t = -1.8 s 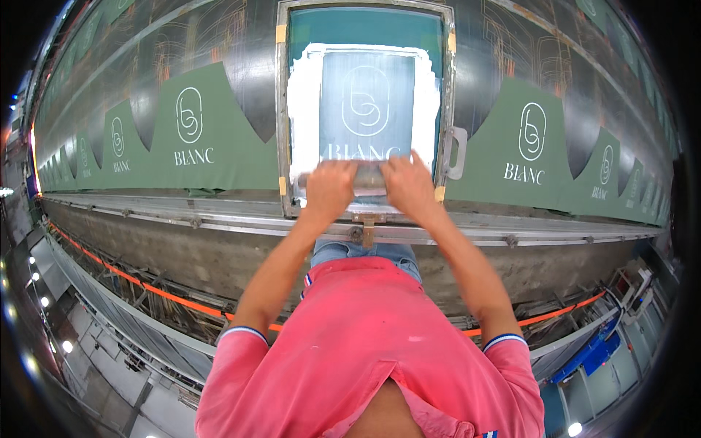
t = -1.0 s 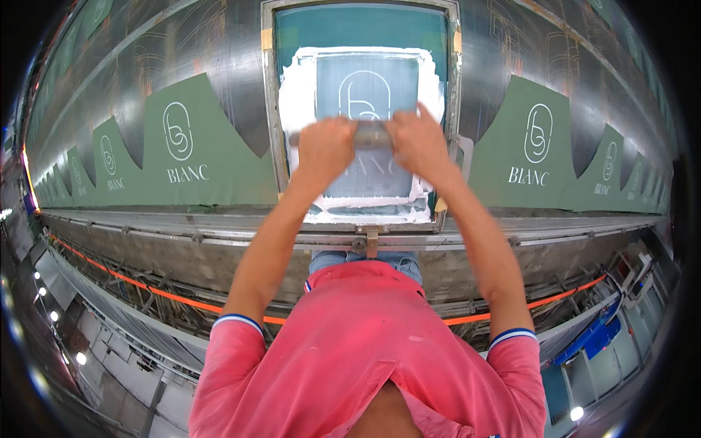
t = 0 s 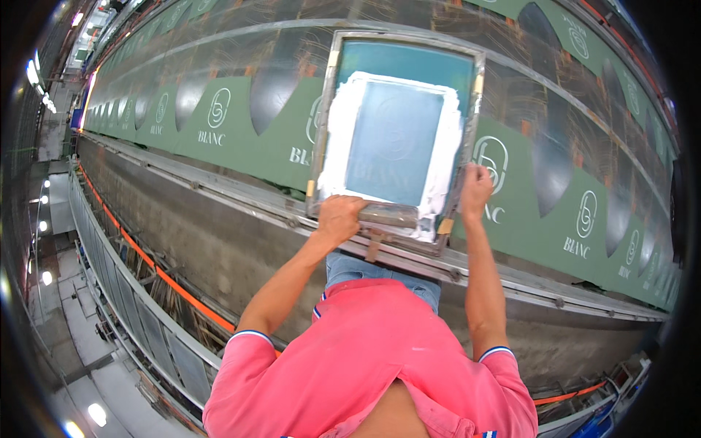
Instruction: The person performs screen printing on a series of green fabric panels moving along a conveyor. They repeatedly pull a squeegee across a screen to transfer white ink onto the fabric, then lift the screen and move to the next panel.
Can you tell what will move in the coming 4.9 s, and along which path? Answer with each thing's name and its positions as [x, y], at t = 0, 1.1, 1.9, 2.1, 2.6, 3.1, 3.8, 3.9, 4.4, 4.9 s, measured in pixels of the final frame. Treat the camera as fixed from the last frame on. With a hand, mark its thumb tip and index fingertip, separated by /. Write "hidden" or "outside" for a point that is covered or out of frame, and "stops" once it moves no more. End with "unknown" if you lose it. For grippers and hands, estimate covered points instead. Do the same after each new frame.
metal-framed printing screen: [394, 138] [341, 131] [333, 128] [333, 128] [333, 128] [333, 128] [263, 111] [259, 109] [249, 114] [236, 113]
squeegee: [375, 212] [319, 198] [324, 165] [317, 194] [342, 97] [315, 196] [248, 169] [245, 166] [234, 164] [232, 128]
left hand: [358, 212]/[368, 201] [301, 196]/[307, 197] [309, 162]/[321, 157] [300, 189]/[312, 185] [327, 100]/[333, 99] [302, 199]/[311, 188] [240, 169]/[247, 165] [237, 168]/[243, 164] [228, 164]/[231, 163] [225, 130]/[227, 130]
right hand: [472, 164]/[471, 166] [408, 149]/[417, 149] [345, 172]/[344, 167] [337, 198]/[337, 195] [366, 105]/[365, 104] [338, 200]/[344, 182] [322, 127]/[327, 127] [316, 126]/[321, 126] [299, 126]/[304, 128] [242, 106]/[253, 102]

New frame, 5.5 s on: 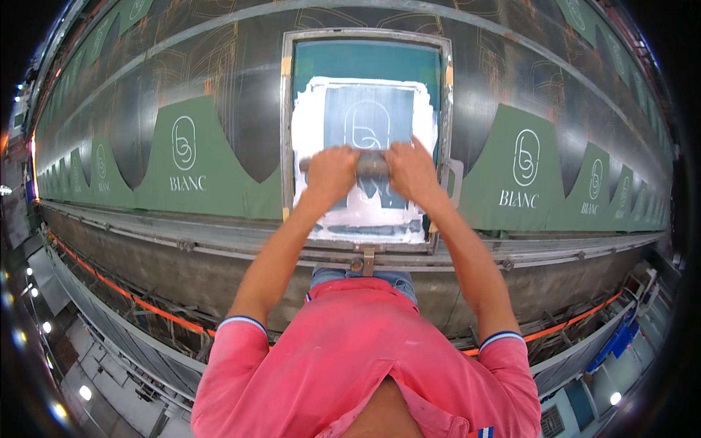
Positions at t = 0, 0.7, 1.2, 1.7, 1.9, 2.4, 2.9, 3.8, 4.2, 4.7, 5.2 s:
metal-framed printing screen: [366, 137] [366, 137] [366, 137] [361, 136] [286, 123] [221, 129] [207, 138] [207, 138] [207, 138] [207, 138] [200, 142]
squeegee: [365, 165] [370, 79] [364, 222] [353, 220] [289, 205] [226, 205] [208, 181] [210, 200] [208, 91] [213, 210] [203, 212]
left hand: [347, 167]/[358, 157] [349, 85]/[357, 83] [345, 223]/[352, 213] [338, 220]/[343, 214] [275, 213]/[279, 204] [215, 205]/[216, 202] [198, 182]/[203, 178] [200, 198]/[206, 193] [197, 101]/[203, 96] [203, 212]/[208, 202] [191, 212]/[196, 201]
right hand: [394, 170]/[390, 160] [402, 90]/[400, 89] [382, 230]/[382, 213] [462, 145]/[462, 144] [386, 134]/[389, 134] [297, 136]/[302, 133] [226, 130]/[236, 121] [226, 199]/[226, 195] [229, 91]/[229, 90] [225, 216]/[225, 199] [265, 132]/[274, 130]

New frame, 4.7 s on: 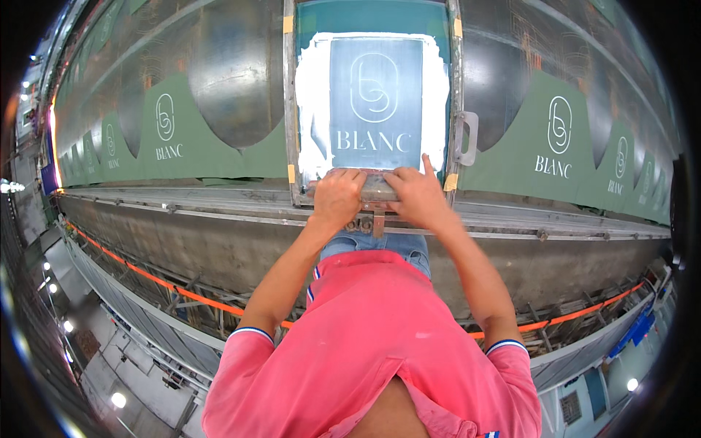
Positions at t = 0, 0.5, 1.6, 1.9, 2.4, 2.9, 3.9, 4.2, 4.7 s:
metal-framed printing screen: [373, 94] [359, 98] [189, 114] [179, 116] [179, 116] [179, 116] [179, 116] [173, 117] [128, 135]
squeegee: [373, 186] [355, 188] [189, 170] [184, 127] [184, 106] [179, 127] [188, 170] [176, 177] [132, 179]
left hand: [355, 188]/[362, 176] [333, 188]/[342, 174] [177, 175]/[183, 168] [176, 133]/[177, 130] [176, 111]/[183, 106] [172, 132]/[175, 129] [181, 173]/[186, 165] [167, 177]/[171, 168] [129, 180]/[131, 174]
right hand: [395, 193]/[393, 173] [469, 103]/[467, 103] [229, 105]/[235, 106] [182, 108]/[189, 98] [195, 105]/[195, 103] [191, 126]/[192, 125] [222, 111]/[235, 101] [205, 107]/[215, 104] [148, 132]/[154, 130]

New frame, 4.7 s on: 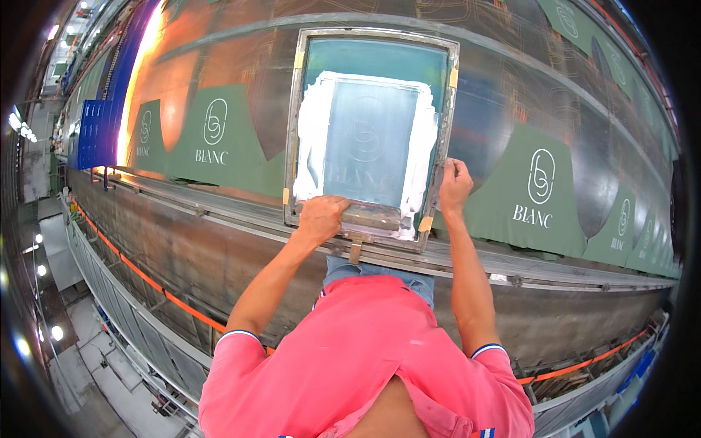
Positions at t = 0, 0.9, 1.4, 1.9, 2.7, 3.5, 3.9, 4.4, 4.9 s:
metal-framed printing screen: [368, 136] [358, 134] [358, 134] [358, 134] [358, 134] [370, 130] [362, 131] [443, 175] [239, 156]
squeegee: [350, 215] [364, 96] [347, 198] [363, 86] [345, 204] [350, 94] [340, 223] [346, 160] [177, 199]
left hand: [341, 214]/[351, 205] [349, 101]/[357, 98] [333, 197]/[340, 190] [345, 91]/[351, 89] [330, 207]/[339, 197] [333, 101]/[343, 95] [325, 227]/[332, 207] [339, 170]/[346, 147] [175, 223]/[181, 191]
right hand: [452, 160]/[451, 161] [386, 101]/[388, 92] [370, 200]/[367, 198] [390, 95]/[388, 94] [369, 199]/[376, 177] [464, 148]/[465, 149] [470, 136]/[473, 135] [534, 289]/[533, 281] [376, 291]/[378, 280]

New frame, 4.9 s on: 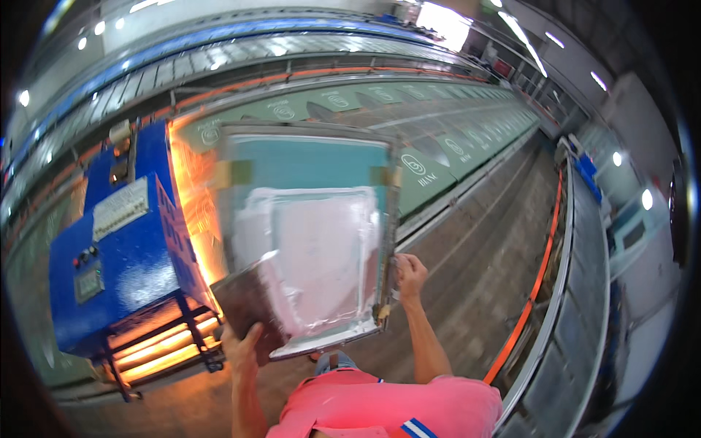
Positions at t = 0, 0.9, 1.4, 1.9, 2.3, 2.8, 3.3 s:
metal-framed printing screen: [309, 239] hidden outside [170, 387] [151, 359] [156, 366] [147, 366]
squeegee: [250, 310] hidden hidden [154, 424] [126, 386] [140, 397] [165, 400]
right hand: [403, 257]/[399, 257] [121, 430]/[118, 426] [129, 403]/[128, 393] [203, 338]/[210, 340] [199, 338]/[201, 336] [199, 341]/[201, 339] [171, 363]/[172, 358]

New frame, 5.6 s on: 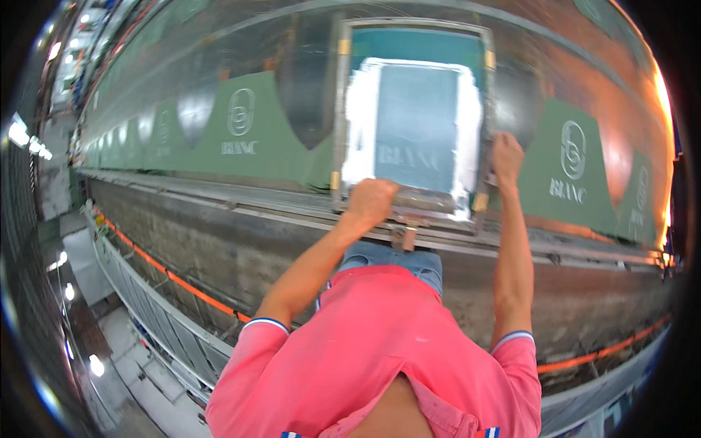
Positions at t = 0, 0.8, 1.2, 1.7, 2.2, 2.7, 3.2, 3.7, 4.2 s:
metal-framed printing screen: [414, 123] [263, 121] [275, 122] [255, 121] [255, 121] [255, 121] [255, 121] [259, 125] [185, 131]
squeegee: [403, 199] [253, 189] [269, 172] [259, 84] [250, 177] [258, 80] [252, 181] [252, 182] [181, 175]
left hand: [382, 199]/[392, 190] [240, 194]/[246, 183] [252, 177]/[257, 171] [246, 87]/[253, 82] [240, 178]/[247, 170] [246, 85]/[254, 79] [240, 183]/[247, 173] [240, 179]/[247, 173] [174, 174]/[179, 171]
right hand: [496, 133]/[500, 132] [324, 122]/[330, 123] [328, 116]/[337, 119] [274, 84]/[276, 81] [267, 179]/[264, 175] [276, 78]/[277, 80] [265, 186]/[266, 181] [324, 115]/[336, 117] [211, 127]/[218, 131]

